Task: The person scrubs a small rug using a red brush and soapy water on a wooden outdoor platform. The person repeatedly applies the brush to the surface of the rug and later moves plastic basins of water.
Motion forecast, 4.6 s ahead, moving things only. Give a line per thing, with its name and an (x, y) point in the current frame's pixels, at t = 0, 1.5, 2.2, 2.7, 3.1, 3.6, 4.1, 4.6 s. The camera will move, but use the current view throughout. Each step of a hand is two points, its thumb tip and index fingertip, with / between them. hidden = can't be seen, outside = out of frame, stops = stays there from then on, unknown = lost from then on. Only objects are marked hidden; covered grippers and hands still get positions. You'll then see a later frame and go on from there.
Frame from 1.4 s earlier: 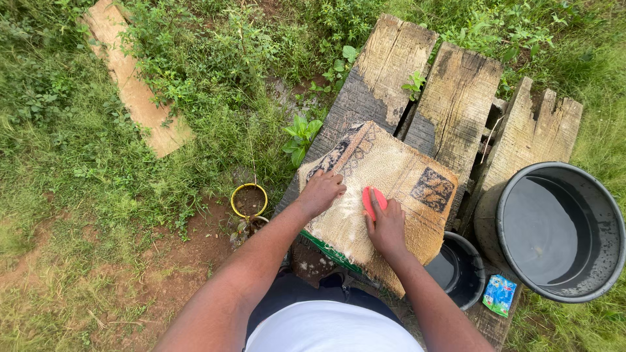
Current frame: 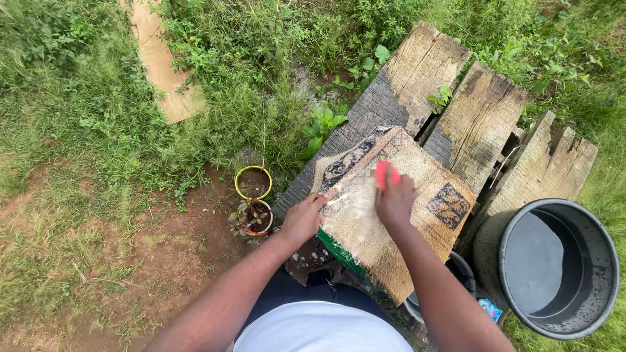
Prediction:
red scrub brush: (386, 175) (323, 208) (316, 212) (364, 222) (377, 231) (412, 229) (373, 216) (429, 186)
left hand: (321, 219)/(326, 198) (302, 205)/(308, 205) (293, 197)/(307, 202) (331, 219)/(322, 196) (338, 234)/(350, 205) stops
right hand: (371, 189)/(380, 167) (327, 213)/(329, 187) (316, 228)/(314, 200) (363, 231)/(367, 206) (376, 240)/(383, 215) (393, 236)/(409, 220) (374, 225)/(382, 203) (406, 192)/(423, 174)

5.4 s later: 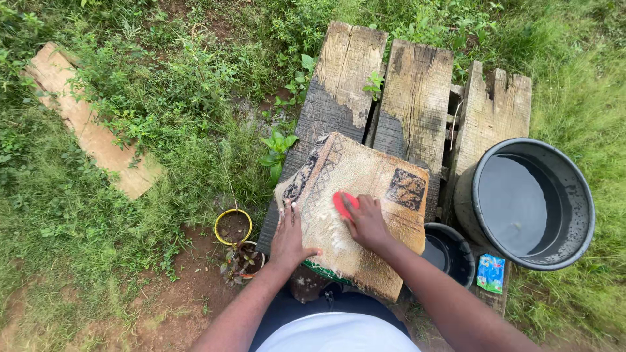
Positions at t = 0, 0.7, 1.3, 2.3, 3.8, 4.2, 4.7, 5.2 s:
red scrub brush: (345, 204) (332, 180) (319, 182) (312, 200) (364, 196) (363, 224) (349, 252) (368, 257)
left hand: (322, 256)/(294, 205) (323, 255)/(296, 203) (323, 255)/(298, 204) (325, 257)/(297, 208) (323, 252)/(280, 215) (312, 248)/(287, 218) stops
right hand: (349, 215)/(349, 190) (338, 187)/(335, 165) (323, 189)/(318, 164) (321, 208)/(312, 185) (352, 214)/(357, 189) (353, 238)/(360, 211) (349, 265)/(357, 236) (351, 266)/(369, 244)

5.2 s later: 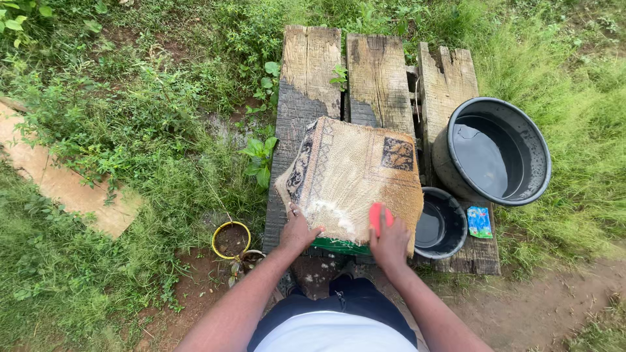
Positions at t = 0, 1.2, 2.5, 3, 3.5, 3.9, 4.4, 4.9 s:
red scrub brush: (379, 219) (343, 211) (325, 202) (329, 170) (310, 178) (302, 207) (321, 170) (328, 211)
left hand: (324, 228)/(293, 205) (318, 238)/(305, 219) (311, 261)/(311, 235) (310, 260)/(311, 239) (307, 261)/(311, 235) (310, 264)/(312, 238) (315, 255)/(311, 232) (306, 241)/(303, 233)
right hand: (367, 231)/(377, 207) (350, 219)/(341, 195) (330, 211)/(321, 188) (330, 183)/(326, 160) (313, 192)/(304, 171) (309, 213)/(294, 192) (324, 190)/(315, 167) (335, 223)/(324, 200)

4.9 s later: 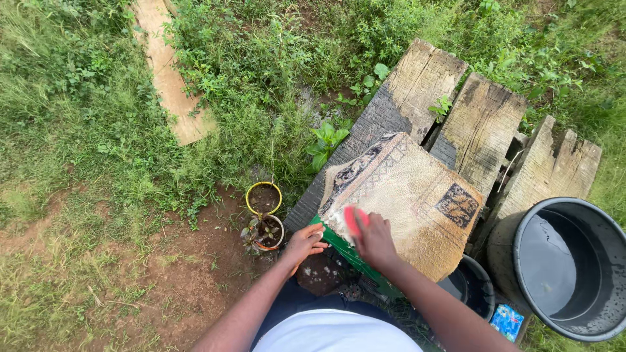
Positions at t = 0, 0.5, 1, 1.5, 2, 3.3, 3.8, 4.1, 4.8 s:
red scrub brush: (355, 220) (391, 217) (387, 245) (391, 247) (390, 239) (400, 217) (359, 216) (353, 209) (342, 203)
left hand: (320, 235)/(322, 227) (321, 228)/(320, 223) (335, 233)/(340, 222) (323, 227)/(338, 224) (326, 228)/(338, 223) (321, 234)/(338, 221) (307, 226)/(310, 221) (300, 221)/(307, 217) (297, 222)/(304, 217)
right hand: (355, 234)/(358, 208) (385, 230)/(394, 206) (379, 261)/(389, 233) (387, 259)/(399, 233) (375, 248)/(394, 225) (382, 228)/(398, 206) (353, 229)/(363, 203) (352, 219)/(359, 194) (340, 217)/(341, 191)

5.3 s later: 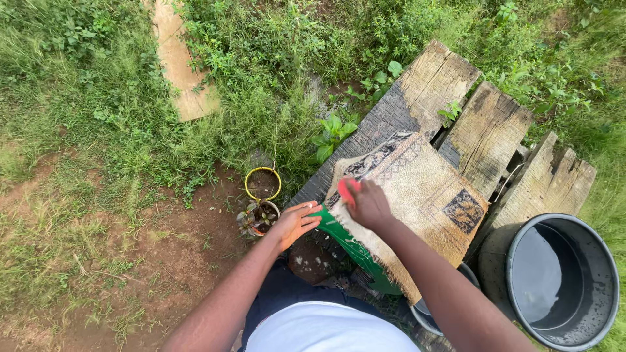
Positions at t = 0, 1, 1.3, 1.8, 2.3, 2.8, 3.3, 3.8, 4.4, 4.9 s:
red scrub brush: (348, 191) (364, 219) (367, 232) (414, 236) (383, 249) (412, 246) (383, 242) (376, 237) (366, 226) (383, 220)
left hand: (308, 206)/(315, 202) (315, 211)/(321, 208) (325, 215)/(331, 212) (327, 214)/(331, 211) (338, 221)/(338, 205) (335, 206)/(353, 206) stops
right hand: (348, 200)/(349, 175) (369, 230)/(370, 204) (371, 245)/(373, 217) (396, 245)/(413, 224) (377, 260)/(394, 237) (391, 250)/(414, 234) (368, 249)/(393, 235) (368, 246)/(391, 230) (353, 235)/(378, 217) (379, 231)/(394, 209)

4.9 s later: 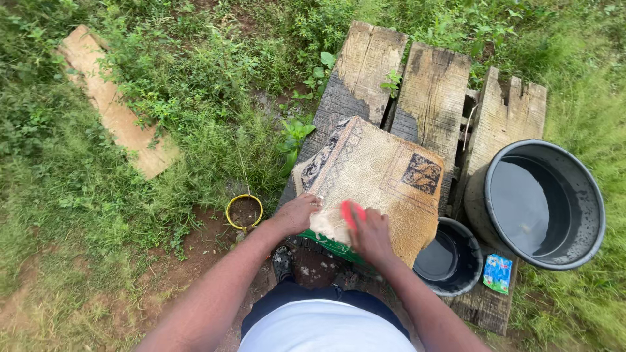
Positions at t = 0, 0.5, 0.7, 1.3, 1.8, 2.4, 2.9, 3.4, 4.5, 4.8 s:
red scrub brush: (352, 214) (369, 192) (360, 188) (338, 189) (363, 158) (333, 180) (328, 177) (323, 215) (354, 226) (362, 235)
left hand: (303, 218)/(320, 210) (310, 223)/(321, 205) (311, 224)/(321, 206) (308, 224)/(322, 206) (307, 225)/(322, 208) (276, 229)/(281, 219) (272, 226)/(278, 216) (279, 227)/(287, 218) (305, 242)/(310, 233) (301, 234)/(307, 226)
right hand: (351, 226)/(358, 200) (359, 207)/(366, 185) (360, 199)/(360, 173) (347, 200)/(342, 173) (349, 174)/(357, 150) (335, 187)/(337, 165) (319, 193)/(325, 166) (329, 226)/(326, 196) (356, 238)/(356, 208) (361, 250)/(368, 220)

